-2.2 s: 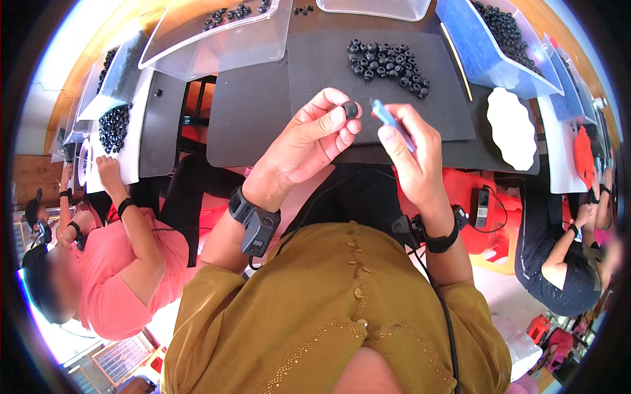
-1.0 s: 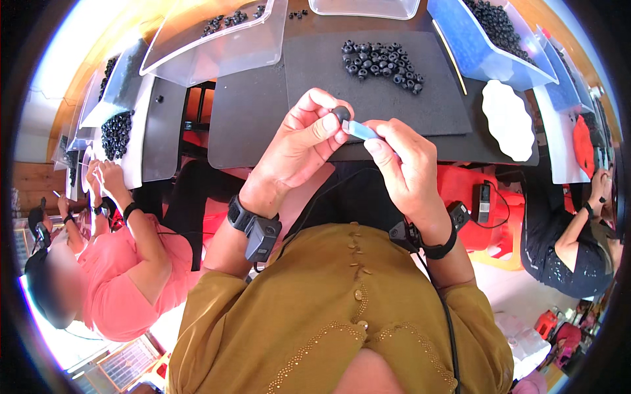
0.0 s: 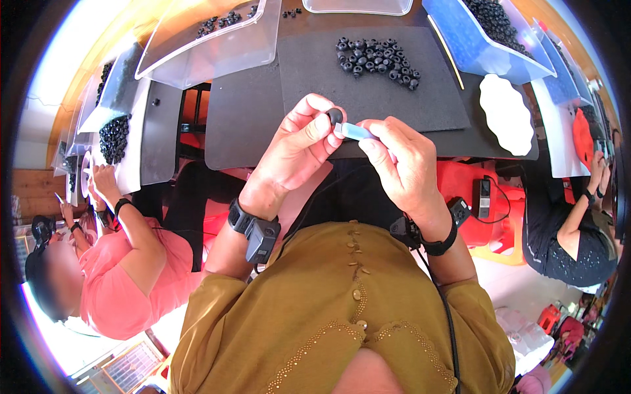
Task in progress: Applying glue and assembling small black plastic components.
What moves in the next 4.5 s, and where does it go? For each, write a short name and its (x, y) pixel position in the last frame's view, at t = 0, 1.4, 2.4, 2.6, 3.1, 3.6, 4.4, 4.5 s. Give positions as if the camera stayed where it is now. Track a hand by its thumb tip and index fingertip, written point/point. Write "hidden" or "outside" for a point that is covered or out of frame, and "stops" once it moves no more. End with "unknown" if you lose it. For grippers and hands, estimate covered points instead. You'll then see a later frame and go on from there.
blue-handled craft knife: (355, 132) (410, 90) (543, 182) (525, 164) (336, 121) (325, 129) (339, 128) (341, 127)
left hand: (320, 119)/(327, 109) (335, 42)/(341, 35) (292, 84)/(295, 74) (288, 86)/(289, 75) (301, 118)/(298, 97) (311, 137)/(302, 119) (317, 136)/(314, 116) (318, 135)/(317, 112)
right hand: (363, 141)/(368, 133) (413, 99)/(403, 100) (554, 181)/(552, 162) (536, 157)/(529, 142) (330, 141)/(331, 112) (325, 150)/(323, 133) (333, 144)/(335, 130) (334, 143)/(337, 130)

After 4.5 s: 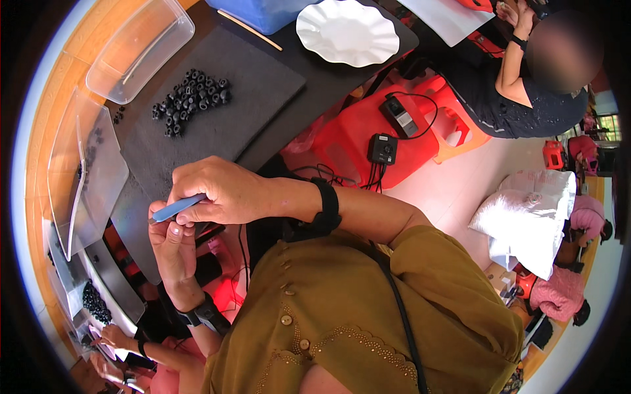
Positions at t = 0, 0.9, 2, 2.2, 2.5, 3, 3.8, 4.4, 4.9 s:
blue-handled craft knife: (178, 207) (179, 217) (180, 217) (176, 217) (172, 214) (172, 219) (199, 172) (212, 171) (203, 190)
small black plastic cap: hidden (158, 220) (152, 227) (151, 228) (148, 227) (147, 231) (160, 210) hidden hidden
left hand: (174, 223)/(165, 201) (160, 232)/(152, 213) (155, 237)/(145, 221) (153, 240)/(144, 221) (148, 237)/(142, 220) (148, 240)/(141, 222) (153, 217)/(152, 184) (171, 213)/(159, 180) (189, 207)/(171, 184)
right hand: (184, 224)/(178, 211) (185, 232)/(179, 206) (196, 224)/(199, 205) (195, 225)/(196, 205) (191, 222)/(192, 204) (191, 228)/(193, 209) (215, 187)/(219, 167) (220, 187)/(208, 151) (212, 197)/(207, 173)

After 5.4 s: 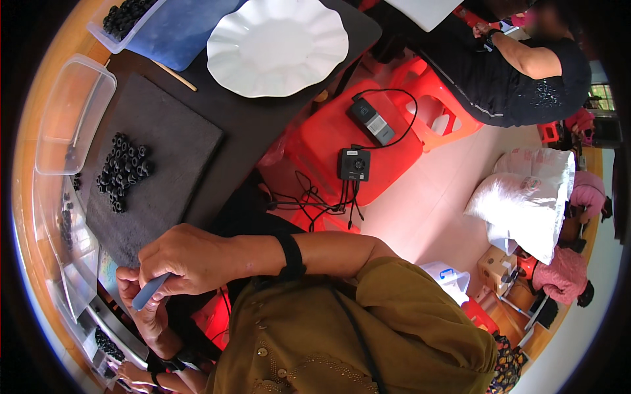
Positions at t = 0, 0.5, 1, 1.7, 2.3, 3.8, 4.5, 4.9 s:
blue-handled craft knife: (151, 291) (151, 313) (146, 321) (148, 292) (147, 294) (134, 289) (155, 184) (140, 193)
small black plastic cap: hidden hidden hidden (132, 292) (135, 297) (144, 303) hidden hidden
left hand: (155, 298)/(133, 270) (153, 314)/(134, 280) (145, 318)/(142, 302) (130, 299)/(123, 287) (133, 305)/(127, 292) (144, 307)/(144, 296) (54, 262)/(46, 255) (89, 209)/(82, 192)
right hand: (162, 301)/(156, 290) (164, 315)/(153, 302) (153, 322)/(136, 310) (155, 296)/(147, 286) (155, 297)/(146, 289) (136, 304)/(139, 298) (148, 205)/(148, 188) (144, 203)/(143, 192)

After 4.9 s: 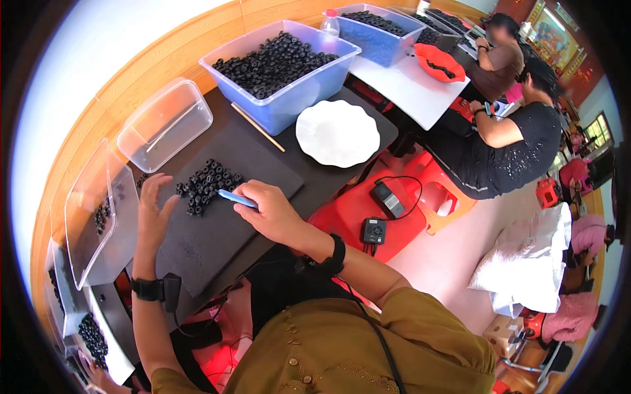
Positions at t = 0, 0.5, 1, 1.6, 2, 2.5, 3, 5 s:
blue-handled craft knife: (238, 199) (246, 194) (248, 190) (247, 183) (245, 183) (247, 180) (245, 179) (237, 176)
left hand: (166, 199)/(167, 182) (200, 186)/(197, 170) (210, 183)/(207, 165) (221, 187)/(217, 167) (233, 182)/(228, 164) (235, 182)/(231, 162) (241, 178)/(238, 162) (174, 252)/(173, 252)
right hand: (239, 207)/(240, 200) (251, 202)/(251, 195) (251, 199)/(254, 194) (250, 193)/(255, 192) (249, 193)/(253, 192) (249, 190)/(253, 188) (248, 188)/(255, 188) (238, 198)/(235, 187)

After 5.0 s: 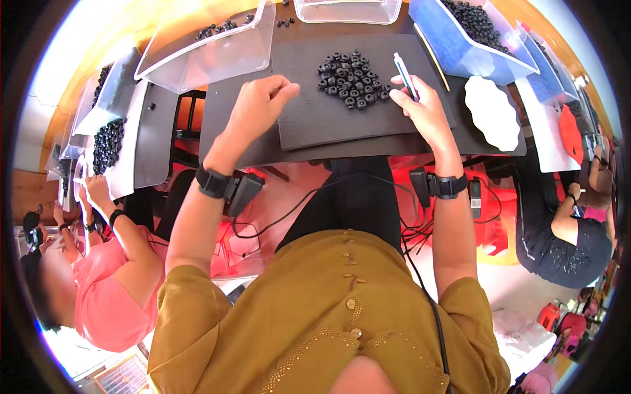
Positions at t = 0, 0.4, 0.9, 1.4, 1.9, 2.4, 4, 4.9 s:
blue-handled craft knife: (405, 77) (399, 77) (394, 73) (399, 79) (370, 85) (349, 101) (333, 137) (334, 140)
small black plastic cap: hidden hidden hidden (323, 78) (310, 83) (330, 117) (314, 129) (315, 132)
left hand: (290, 96)/(287, 95) (312, 143)/(313, 119) (308, 119)/(306, 107) (323, 85)/(322, 69) (298, 86)/(308, 75) (328, 124)/(326, 115) (301, 129)/(308, 119) (302, 131)/(310, 123)
right hand: (393, 94)/(393, 84) (388, 93)/(387, 89) (384, 86)/(387, 86) (388, 88)/(391, 90) (374, 96)/(362, 92) (332, 116)/(333, 109) (341, 145)/(341, 132) (343, 148)/(344, 136)

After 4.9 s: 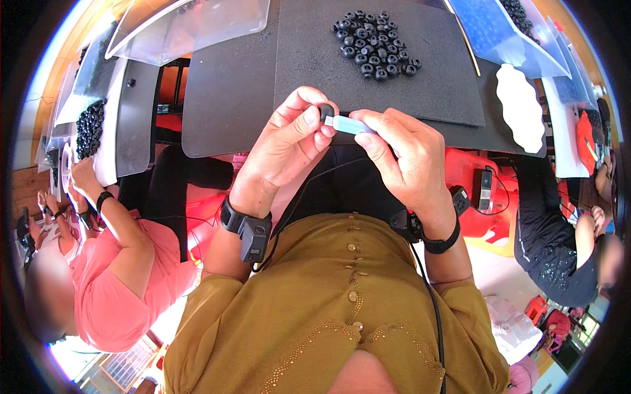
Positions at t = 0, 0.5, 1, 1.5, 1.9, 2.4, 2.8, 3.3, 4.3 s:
blue-handled craft knife: (350, 125) (349, 127) (349, 127) (376, 102) (368, 99) (431, 114) (434, 120) (402, 112) (369, 135)
small black plastic cap: (325, 112) (325, 113) (327, 117) (332, 119) (341, 127) hidden hidden hidden hidden
small black plastic cap: hidden hidden hidden hidden hidden hidden hidden (360, 101) (348, 120)
left hand: (309, 111)/(319, 100) (308, 111)/(318, 99) (310, 113)/(317, 107) (319, 115)/(322, 114) (326, 124)/(327, 119) outside (370, 74)/(371, 59) (341, 99)/(353, 88) (331, 119)/(340, 111)
right hand: (360, 136)/(362, 121) (360, 137)/(362, 122) (359, 137)/(361, 124) (352, 122)/(355, 99) (352, 118)/(345, 112) (415, 122)/(403, 118) (418, 128)/(406, 122) (404, 124)/(395, 109) (377, 147)/(379, 129)

